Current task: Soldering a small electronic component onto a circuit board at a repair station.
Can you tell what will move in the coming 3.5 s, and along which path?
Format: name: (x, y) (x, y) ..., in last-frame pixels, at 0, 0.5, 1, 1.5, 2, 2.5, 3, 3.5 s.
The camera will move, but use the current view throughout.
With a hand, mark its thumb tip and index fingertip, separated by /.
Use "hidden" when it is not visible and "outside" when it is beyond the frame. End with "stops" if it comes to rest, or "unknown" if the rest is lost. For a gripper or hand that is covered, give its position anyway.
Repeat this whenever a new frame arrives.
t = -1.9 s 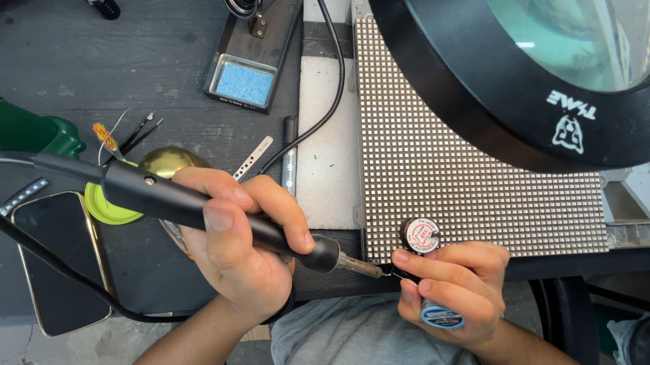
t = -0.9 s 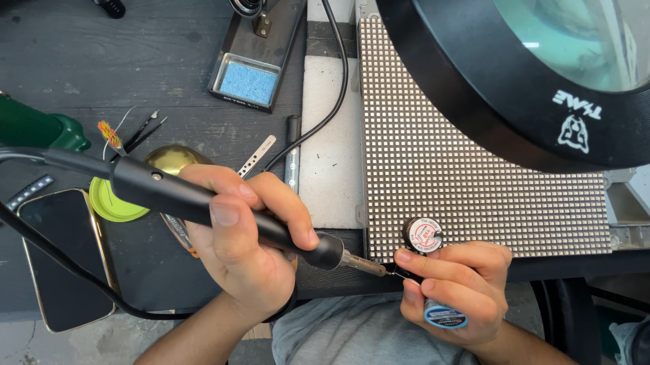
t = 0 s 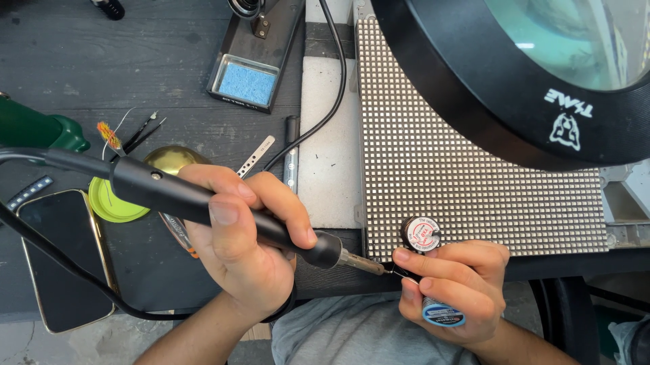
black soldering iron: (212, 208) (211, 210) (210, 213) (212, 212) (200, 221) (105, 354) hidden hidden
solder spool with blue label: (443, 314) (444, 315) (445, 316) (446, 315) (453, 314) (534, 327) (507, 309) (549, 272)
copper wire spool with red and white label: (421, 233) (421, 233) (421, 233) (421, 233) (421, 233) (421, 233) (429, 232) (477, 188)
left hand: (225, 196)/(244, 191) (229, 200)/(246, 189) (226, 200)/(246, 189) (230, 198)/(247, 192) (212, 209)/(232, 200) unknown
right hand: (408, 278)/(430, 287) (408, 276)/(430, 285) (410, 277)/(432, 286) (411, 278)/(434, 287) (417, 277)/(441, 287) (477, 296)/(499, 291) (441, 282)/(468, 302) (504, 247)/(524, 259)

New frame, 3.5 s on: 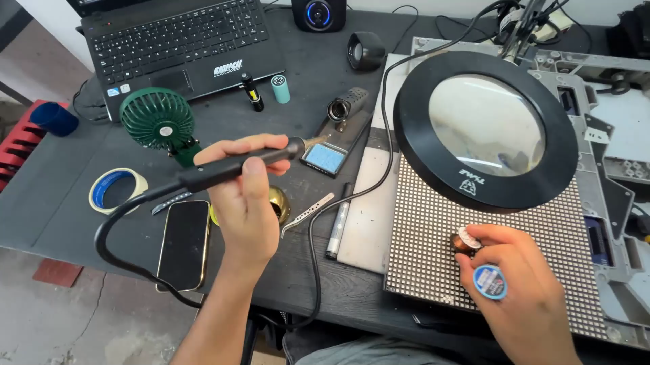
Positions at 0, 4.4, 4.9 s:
black soldering iron: (244, 164) (310, 129) (310, 129)
solder spool with blue label: (490, 281) (540, 237) (540, 237)
copper wire spool with red and white label: (466, 240) (452, 242) (452, 242)
left hand: (252, 160)/(244, 151) (345, 270)/(334, 257) (328, 252)/(320, 240)

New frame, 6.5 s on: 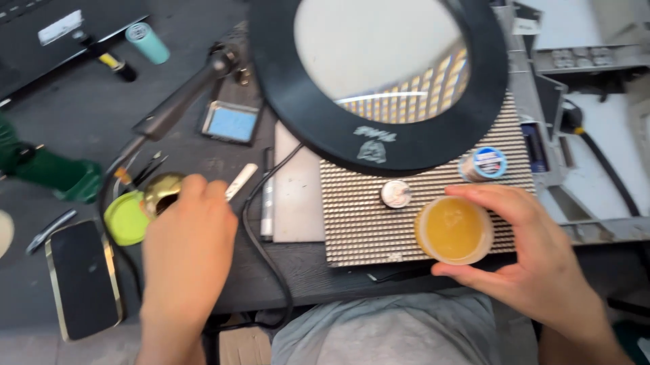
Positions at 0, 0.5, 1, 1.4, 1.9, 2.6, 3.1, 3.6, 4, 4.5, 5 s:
round tub of yellow flux: (453, 230) (446, 266) (443, 281) (444, 283) (448, 272) (455, 213) (451, 218) stops
silver curved tweezers: (236, 187) (404, 309) (426, 311) (427, 312) (413, 316) (347, 302) (335, 282) (333, 274) (331, 277) (325, 279) (322, 315)
left hand: (221, 213)/(216, 214) (399, 319)/(402, 297) (441, 290)/(436, 280) (438, 292)/(437, 284) (423, 309)/(418, 292) (358, 336)/(338, 312) (349, 304)/(330, 290) (344, 296)/(327, 285) (337, 290)/(325, 285) (330, 302)/(319, 290) (313, 325)/(318, 309)
right hand: (437, 273)/(467, 193) (432, 309)/(470, 230) (431, 322)/(461, 247) (431, 325)/(459, 249) (436, 317)/(476, 238) (438, 242)/(473, 189) (405, 317)/(416, 332) (363, 299)/(400, 313) (353, 298)/(385, 311) (336, 293)/(376, 304) (358, 292)/(400, 303)

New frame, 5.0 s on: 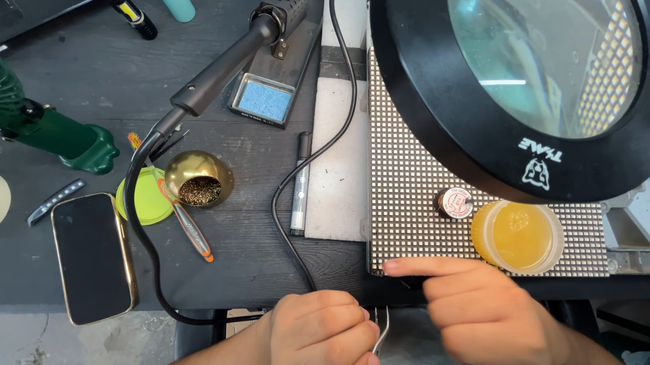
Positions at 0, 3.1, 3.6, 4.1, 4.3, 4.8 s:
black soldering iron: (223, 69) hidden hidden (510, 323) (517, 339) outside
silver curved tweezers: (380, 343) (253, 165) stops
short piece of thin silver wire: hidden hidden hidden (71, 141) (336, 270) (386, 257)

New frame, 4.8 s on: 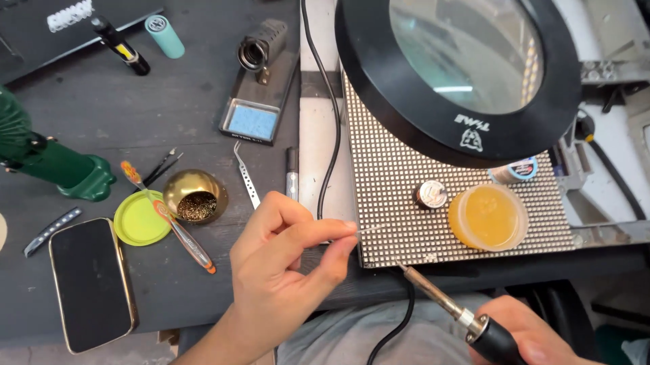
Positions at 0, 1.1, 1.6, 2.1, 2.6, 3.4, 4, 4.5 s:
black soldering iron: (500, 347) (456, 359) (453, 359) (451, 357) (456, 355) (241, 292) (233, 245) (240, 234)
short piece of thin silver wire: (370, 229) (367, 231) (367, 231) (367, 233) (356, 230) hidden hidden hidden
left hand: (347, 236)/(348, 224) (353, 226)/(348, 233) (352, 226)/(348, 233) (353, 226)/(348, 236) (343, 226)/(338, 233) (148, 183)/(139, 196) (144, 186)/(135, 199) (148, 182)/(134, 196)
right hand: (519, 333)/(478, 344) outside outside outside outside (191, 282)/(190, 253) (188, 248)/(188, 226) (198, 237)/(199, 218)

